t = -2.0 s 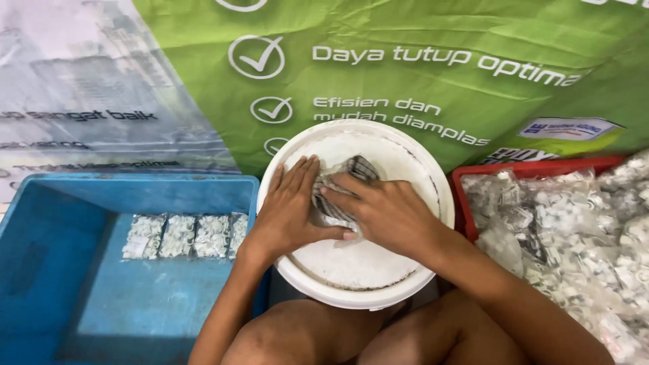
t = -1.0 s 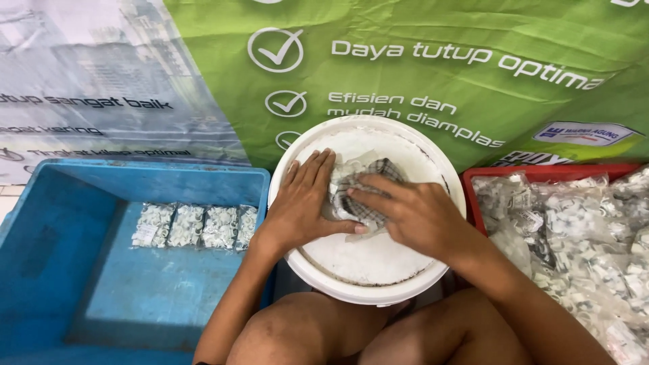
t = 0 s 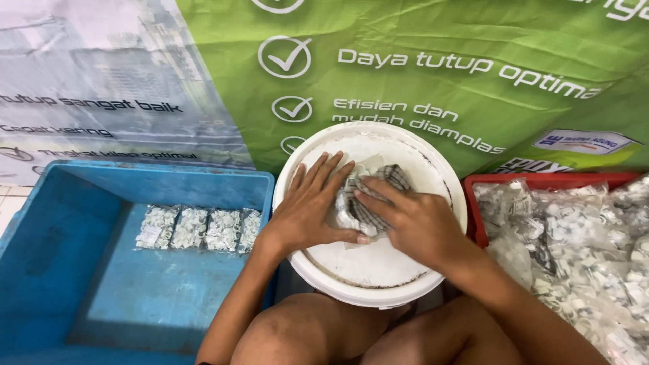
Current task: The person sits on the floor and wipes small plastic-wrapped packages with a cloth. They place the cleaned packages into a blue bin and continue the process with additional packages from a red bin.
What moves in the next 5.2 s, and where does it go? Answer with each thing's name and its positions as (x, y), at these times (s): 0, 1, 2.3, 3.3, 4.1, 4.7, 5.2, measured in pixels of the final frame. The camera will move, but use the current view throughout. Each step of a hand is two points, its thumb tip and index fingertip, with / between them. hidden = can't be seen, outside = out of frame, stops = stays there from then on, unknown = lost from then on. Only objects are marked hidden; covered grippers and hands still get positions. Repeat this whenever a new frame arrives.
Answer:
checkered cloth: (377, 193) (403, 189) (407, 202) (383, 207) (392, 205) (399, 199) (391, 197)
left hand: (364, 245)/(354, 165) (364, 247)/(353, 166) (363, 245)/(353, 165) (360, 255)/(349, 161) (363, 257)/(350, 163) (365, 253)/(343, 166) (364, 251)/(340, 162)
right hand: (400, 218)/(363, 202) (416, 213)/(387, 194) (430, 221)/(395, 188) (422, 232)/(362, 205) (409, 222)/(379, 201) (412, 198)/(385, 181) (406, 196)/(375, 179)

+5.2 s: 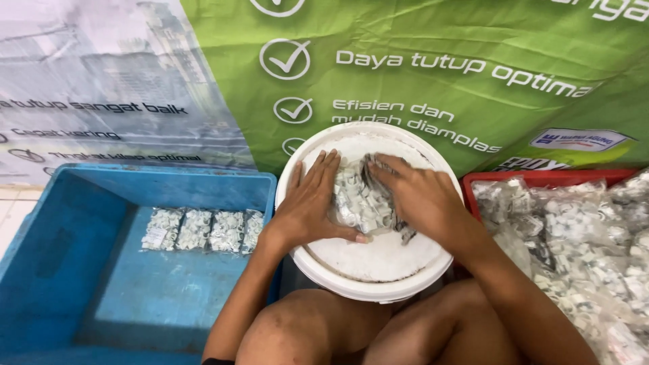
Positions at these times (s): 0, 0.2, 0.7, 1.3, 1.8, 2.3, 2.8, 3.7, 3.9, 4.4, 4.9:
checkered cloth: (389, 193) (363, 188) (356, 187) (371, 178) (392, 191) (401, 206) (411, 214) (371, 219) (386, 196) (391, 197) (391, 194)
left hand: (364, 245)/(340, 160) (364, 242)/(336, 162) (362, 243)/(327, 154) (363, 242)/(333, 158) (361, 239)/(335, 155) (362, 238)/(360, 162) (362, 247)/(358, 163) (354, 250)/(353, 167) stops
right hand: (405, 191)/(374, 176) (381, 204)/(350, 189) (370, 216)/(348, 198) (396, 192)/(357, 180) (406, 200)/(381, 181) (418, 223)/(388, 189) (422, 239)/(397, 201) (388, 238)/(364, 230) (401, 214)/(377, 191) (404, 207)/(378, 194) (407, 213)/(378, 200)

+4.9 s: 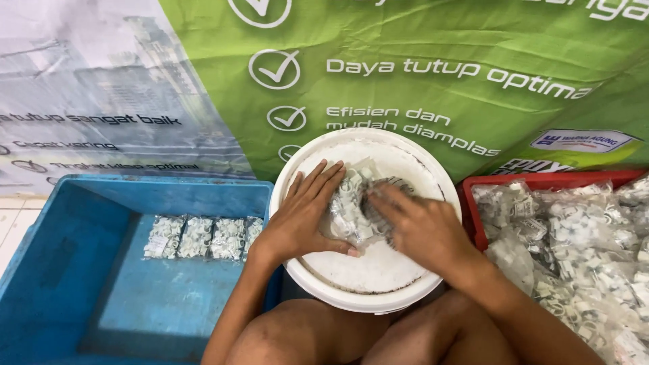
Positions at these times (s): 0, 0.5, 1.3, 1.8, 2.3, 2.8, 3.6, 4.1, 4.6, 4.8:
checkered cloth: (385, 203) (385, 202) (392, 209) (390, 205) (365, 222) (365, 222) (375, 217) (366, 231) (379, 194) (389, 209)
left hand: (352, 258)/(346, 173) (352, 258)/(345, 171) (353, 259)/(345, 170) (354, 263)/(347, 173) (351, 261)/(345, 172) (355, 258)/(345, 168) (356, 249)/(342, 169) (349, 247)/(340, 171) (360, 248)/(339, 169) (359, 247)/(341, 168)
right hand: (401, 222)/(372, 209) (403, 222)/(372, 207) (410, 220)/(384, 187) (396, 232)/(376, 209) (386, 252)/(352, 232) (394, 253)/(350, 220) (403, 241)/(361, 227) (394, 247)/(355, 241) (394, 207)/(366, 182) (413, 232)/(379, 204)

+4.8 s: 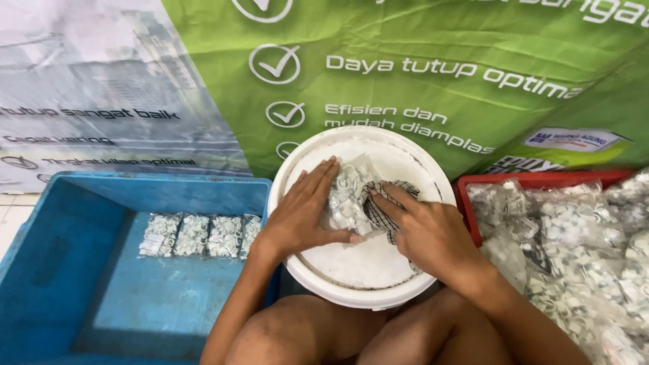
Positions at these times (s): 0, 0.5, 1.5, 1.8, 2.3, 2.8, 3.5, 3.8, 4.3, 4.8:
checkered cloth: (387, 206) (387, 203) (360, 178) (371, 197) (359, 167) (359, 199) (351, 209) (350, 187) (362, 171) (352, 208)
clear plastic bag of white clips: (354, 197) (353, 197) (346, 204) (348, 196) (349, 201) (358, 189) (356, 188) (357, 176) (355, 187) (360, 182)
left hand: (357, 243)/(340, 165) (356, 244)/(339, 166) (356, 244)/(336, 163) (355, 245)/(336, 165) (357, 241)/(334, 161) (357, 242)/(334, 165) (336, 240)/(330, 163) (352, 225)/(325, 160) (354, 228)/(328, 161) (339, 232)/(328, 162)
right hand: (411, 229)/(377, 202) (402, 227)/(373, 200) (368, 188)/(348, 170) (366, 230)/(356, 191) (362, 173)/(349, 163) (367, 223)/(344, 193) (354, 229)/(335, 208) (351, 210)/(338, 188) (386, 185)/(357, 153) (376, 230)/(341, 225)

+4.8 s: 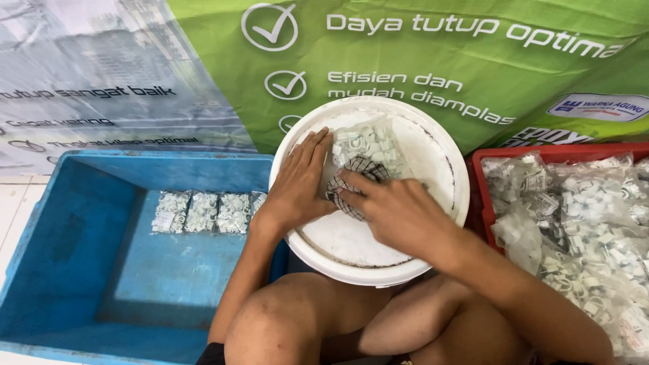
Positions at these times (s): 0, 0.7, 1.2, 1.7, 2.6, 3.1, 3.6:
checkered cloth: (355, 185) (383, 155) (384, 157) (379, 162) (373, 179) (375, 174) (365, 163)
left hand: (342, 210)/(331, 137) (356, 208)/(332, 138) (353, 209)/(331, 138) (353, 209)/(332, 138) (350, 206)/(332, 136) (355, 208)/(331, 137) (356, 206)/(332, 134)
right hand: (380, 208)/(344, 202) (398, 169)/(371, 148) (403, 176)/(374, 154) (403, 181)/(368, 173) (393, 201)/(367, 191) (387, 197)/(364, 185) (403, 184)/(341, 174)

